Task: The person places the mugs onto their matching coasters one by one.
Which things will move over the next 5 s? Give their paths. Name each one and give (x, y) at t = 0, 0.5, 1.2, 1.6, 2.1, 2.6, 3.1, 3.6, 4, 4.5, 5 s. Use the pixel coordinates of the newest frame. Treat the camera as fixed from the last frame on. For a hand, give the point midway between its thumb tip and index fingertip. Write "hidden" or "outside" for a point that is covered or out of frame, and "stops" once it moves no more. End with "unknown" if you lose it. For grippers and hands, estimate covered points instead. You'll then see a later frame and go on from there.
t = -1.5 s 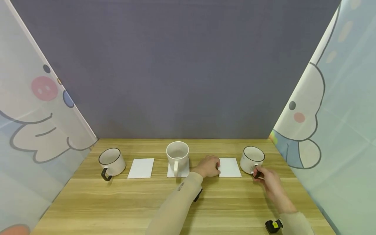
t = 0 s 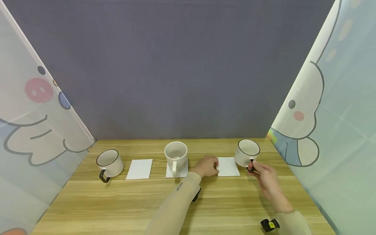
white mug with black rim and handle: (247, 153) (242, 153) (236, 154) (233, 155) (231, 156) stops
right hand: (253, 165) (247, 165) (241, 165) (238, 166) (236, 167) (234, 167) (234, 169) stops

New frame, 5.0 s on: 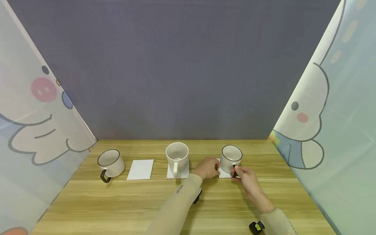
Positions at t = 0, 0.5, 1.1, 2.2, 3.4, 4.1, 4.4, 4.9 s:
left hand: (219, 174) (220, 168) (219, 169) (211, 164) (190, 145) (176, 142) (170, 143) (162, 149)

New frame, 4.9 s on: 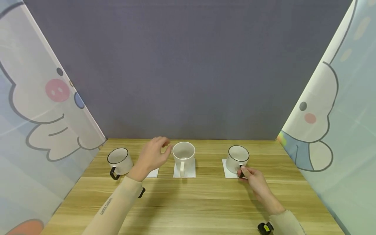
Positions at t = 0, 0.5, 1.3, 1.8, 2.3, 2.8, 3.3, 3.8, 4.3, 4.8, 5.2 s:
left hand: (169, 148) (158, 151) (136, 154) (122, 153) (112, 155) (103, 162) (104, 170) (108, 173) stops

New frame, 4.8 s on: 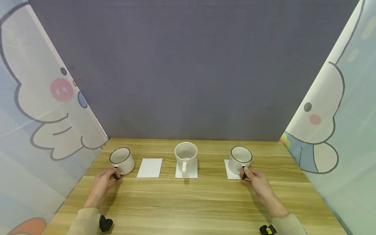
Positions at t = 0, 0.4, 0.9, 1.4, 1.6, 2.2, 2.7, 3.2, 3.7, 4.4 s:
right hand: (245, 175) (245, 174) (248, 173) (251, 168) (249, 165) (239, 155) (232, 148) (225, 147) (219, 146) (209, 144)

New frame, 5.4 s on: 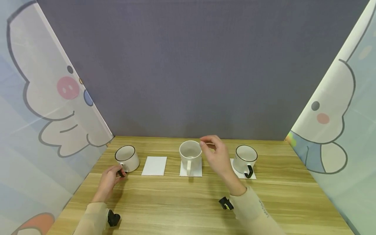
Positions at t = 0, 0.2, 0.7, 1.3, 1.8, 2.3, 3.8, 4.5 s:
right hand: (200, 143) (197, 143) (191, 144) (183, 144) (178, 143) (173, 141) (160, 143) (157, 152)

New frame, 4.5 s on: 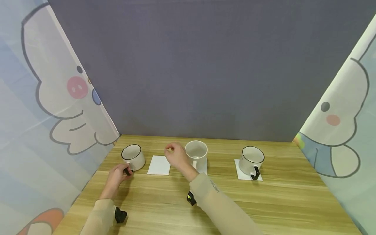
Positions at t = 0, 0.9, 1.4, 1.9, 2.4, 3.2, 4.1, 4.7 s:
right hand: (163, 151) (163, 164) (165, 171) stops

